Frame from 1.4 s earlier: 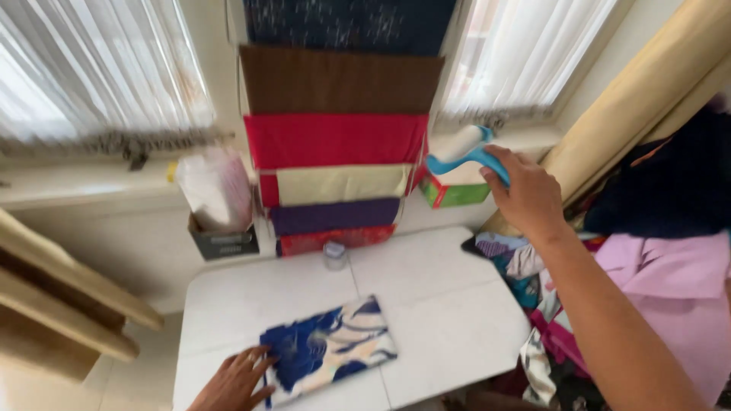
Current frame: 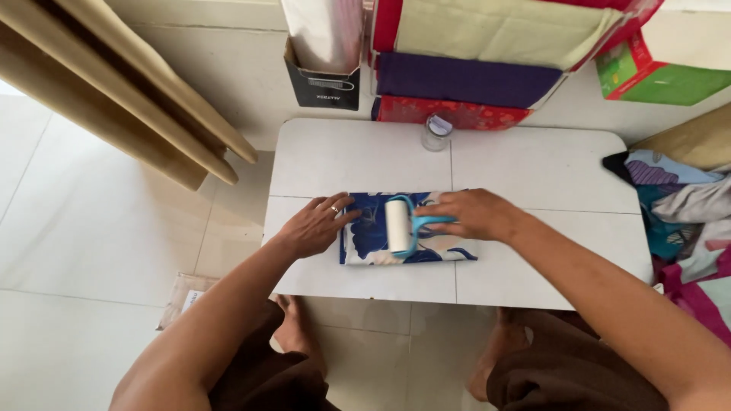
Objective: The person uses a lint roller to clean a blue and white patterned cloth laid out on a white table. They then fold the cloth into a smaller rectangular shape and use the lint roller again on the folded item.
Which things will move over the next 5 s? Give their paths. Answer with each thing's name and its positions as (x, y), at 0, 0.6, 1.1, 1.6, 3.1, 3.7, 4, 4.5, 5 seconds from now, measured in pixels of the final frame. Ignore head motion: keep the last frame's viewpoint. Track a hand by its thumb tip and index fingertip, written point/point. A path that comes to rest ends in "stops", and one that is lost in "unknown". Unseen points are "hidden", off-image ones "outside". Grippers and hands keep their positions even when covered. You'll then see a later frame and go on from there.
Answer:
blue lint roller: (411, 225) (482, 231) (460, 203) (482, 239) (497, 214) (396, 205) (352, 204) (418, 205) (495, 231)
left hand: (330, 227)/(355, 213) (362, 243)/(359, 217) (359, 251)/(359, 221) (360, 251)/(358, 221) (356, 255)/(358, 212) (349, 255)/(349, 201) (353, 250)/(347, 195) (351, 260)/(357, 213) (352, 257)/(353, 215)
right hand: (432, 227)/(413, 212) (506, 254)/(501, 233) (476, 222)/(478, 203) (514, 249)/(494, 224) (523, 223)/(507, 200) (411, 203)/(399, 190) (367, 205)/(359, 192) (437, 210)/(426, 194) (515, 235)/(505, 216)

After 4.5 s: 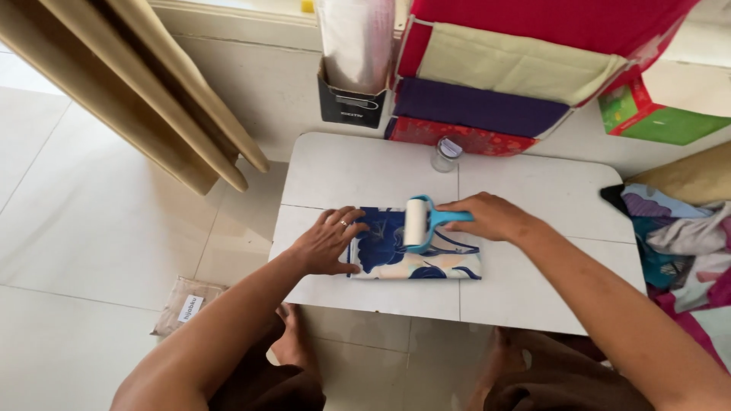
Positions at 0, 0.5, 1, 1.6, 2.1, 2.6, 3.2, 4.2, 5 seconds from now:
blue lint roller: (427, 221) (500, 251) (406, 271) (419, 268) (509, 248) (432, 227) (390, 194) (379, 255) (521, 249)
left hand: (357, 272)/(366, 226) (359, 269)/(362, 228) (362, 257)/(361, 225) (365, 260)/(358, 237) (363, 264)/(359, 236) (356, 255)/(352, 227) (373, 290)/(381, 268) (352, 279)/(362, 221) (354, 265)/(362, 219)
right hand: (446, 228)/(435, 211) (520, 256)/(510, 237) (420, 279)/(408, 261) (437, 274)/(426, 258) (530, 254)/(519, 237) (447, 230)/(439, 217) (410, 204)/(404, 191) (397, 263)/(395, 247) (539, 254)/(540, 248)

